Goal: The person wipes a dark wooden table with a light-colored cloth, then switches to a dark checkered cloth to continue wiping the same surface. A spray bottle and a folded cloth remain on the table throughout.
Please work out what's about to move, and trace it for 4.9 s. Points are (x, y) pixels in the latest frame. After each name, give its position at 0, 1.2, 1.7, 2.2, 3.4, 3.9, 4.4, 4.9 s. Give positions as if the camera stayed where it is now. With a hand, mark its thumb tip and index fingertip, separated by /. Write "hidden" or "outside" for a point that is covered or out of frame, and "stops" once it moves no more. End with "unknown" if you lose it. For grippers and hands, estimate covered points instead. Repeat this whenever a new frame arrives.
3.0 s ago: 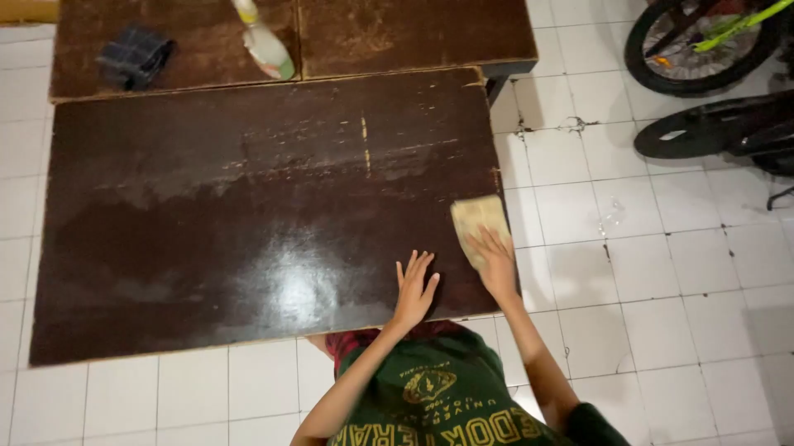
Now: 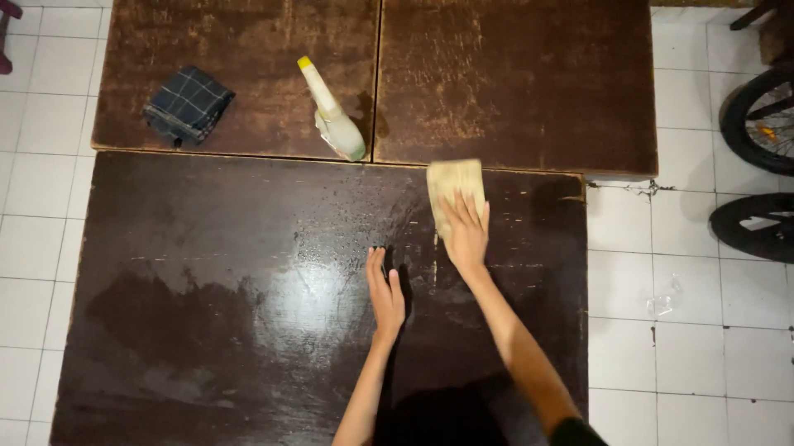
folded pale yellow cloth: (455, 196) (494, 249) (482, 253) (415, 268) (407, 195) (395, 193) (315, 236) (244, 296)
left hand: (392, 270)/(385, 251) (390, 268)/(381, 251) (351, 279)/(352, 262) (275, 278)/(275, 261) (284, 261)/(280, 236) (276, 266)/(268, 234) (253, 264)/(257, 238) (198, 279)/(190, 261)
right hand: (445, 230)/(438, 206) (481, 275)/(483, 257) (469, 286)/(469, 256) (431, 273)/(420, 261) (374, 213)/(377, 188) (373, 222)/(376, 189) (319, 272)/(302, 243) (247, 314)/(223, 293)

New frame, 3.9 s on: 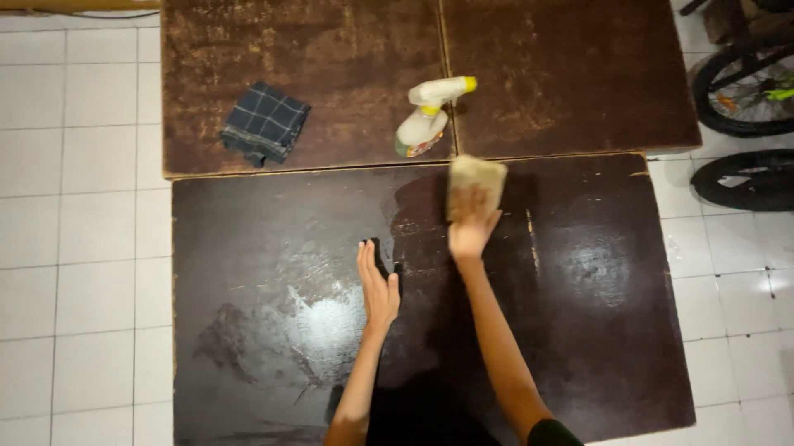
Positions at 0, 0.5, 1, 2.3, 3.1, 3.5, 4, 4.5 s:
folded pale yellow cloth: (475, 190) (401, 241) (355, 310) (362, 241) (265, 200) (394, 198) (196, 214) (301, 219)
left hand: (393, 274)/(372, 244) (372, 276)/(362, 250) (309, 300)/(297, 283) (295, 312)/(284, 291) (289, 301)/(280, 285) (291, 274)/(282, 262) (233, 273)/(208, 264) (229, 271)/(225, 257)
right hand: (454, 220)/(456, 187) (409, 277)/(391, 250) (360, 328)/(334, 311) (345, 266)/(335, 251) (281, 234)/(248, 210) (392, 226)/(374, 198) (217, 236)/(187, 227) (311, 249)/(287, 223)

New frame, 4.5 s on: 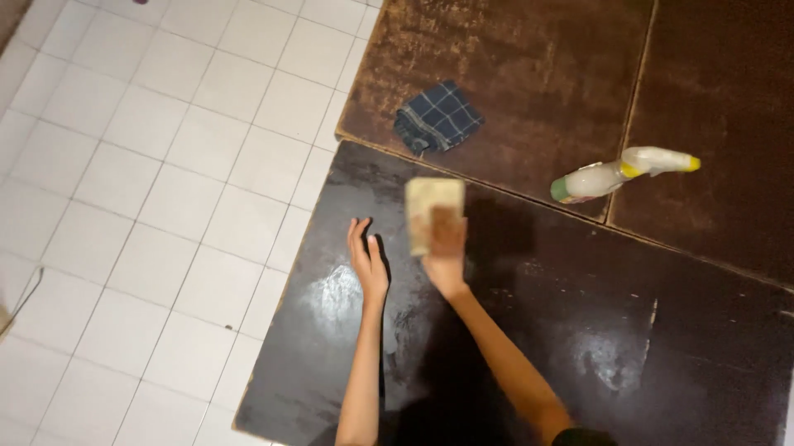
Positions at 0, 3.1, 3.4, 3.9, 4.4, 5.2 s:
folded pale yellow cloth: (435, 216) (348, 258) (388, 195) (453, 229) (483, 231) (502, 354)
left hand: (367, 238)/(366, 224) (327, 293)/(302, 270) (331, 291)/(310, 270) (386, 324)/(369, 301) (425, 345)/(406, 315) (485, 370)/(478, 341)
right hand: (430, 245)/(423, 214) (374, 257)/(361, 228) (398, 224)/(374, 197) (464, 259)/(436, 231) (478, 263)/(471, 233) (529, 373)/(491, 347)

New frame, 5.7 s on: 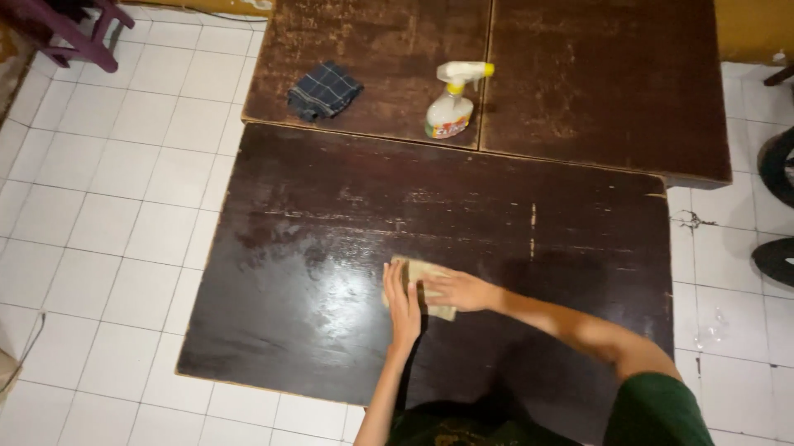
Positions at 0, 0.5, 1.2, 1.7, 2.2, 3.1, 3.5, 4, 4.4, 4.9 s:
folded pale yellow cloth: (422, 287) (470, 257) (528, 270) (551, 280) (564, 271) (640, 227) (652, 282) (647, 232) (634, 235) (610, 268)
left hand: (410, 281)/(403, 261) (473, 275)/(460, 254) (510, 272)/(502, 249) (534, 264)/(526, 240) (551, 260)/(545, 240) (585, 265)/(581, 245) stops
right hand: (433, 284)/(420, 281) (487, 249)/(472, 237) (554, 290)/(520, 275) (569, 278)/(543, 273) (563, 288)/(551, 269) (620, 259)/(631, 222) (631, 309)/(644, 268) (628, 264)/(637, 225) (613, 268)/(623, 229) (592, 289)/(603, 257)

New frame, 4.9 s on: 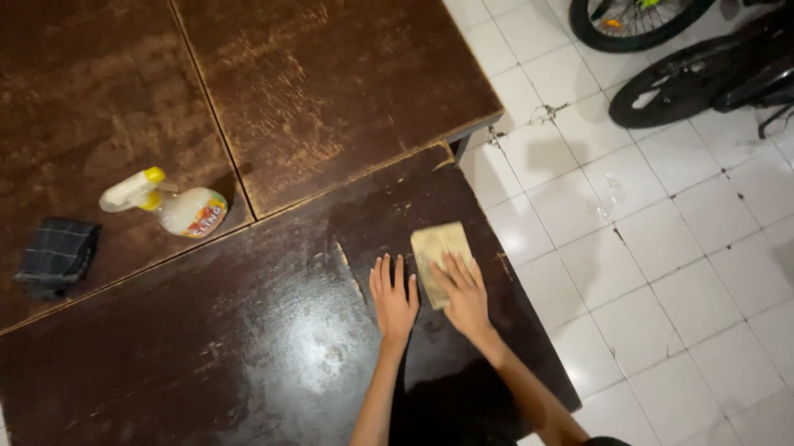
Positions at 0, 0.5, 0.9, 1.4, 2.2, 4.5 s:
folded pale yellow cloth: (443, 263) (455, 253) (443, 180) (443, 177) (490, 246) (484, 359)
left hand: (412, 274)/(402, 257) (413, 274)/(401, 256) (412, 272)/(400, 254) (404, 271)/(399, 252) (400, 277)/(401, 258) outside/(353, 442)
right hand: (441, 291)/(429, 258) (455, 285)/(439, 248) (447, 217)/(429, 184) (446, 215)/(429, 182) (494, 280)/(483, 246) (473, 385)/(460, 368)

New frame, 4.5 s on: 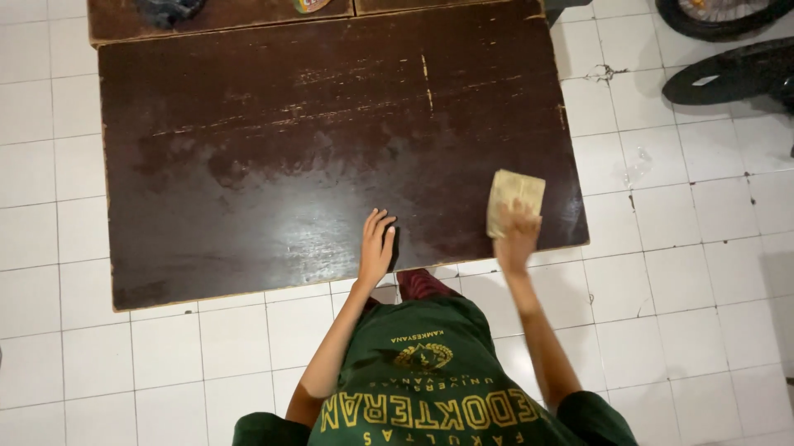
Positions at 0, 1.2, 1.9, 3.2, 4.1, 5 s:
folded pale yellow cloth: (515, 204) (449, 157) (379, 171) (293, 191) (201, 262) (186, 282)
left hand: (392, 228)/(396, 219) (342, 220)/(331, 209) (279, 256)/(266, 245) (217, 289)/(207, 275) (181, 297)/(168, 283) (119, 324)/(121, 315)
right hand: (496, 229)/(491, 207) (456, 187)/(439, 165) (393, 198)/(368, 182) (318, 220)/(279, 206) (240, 278)/(196, 279) (218, 285)/(178, 301)

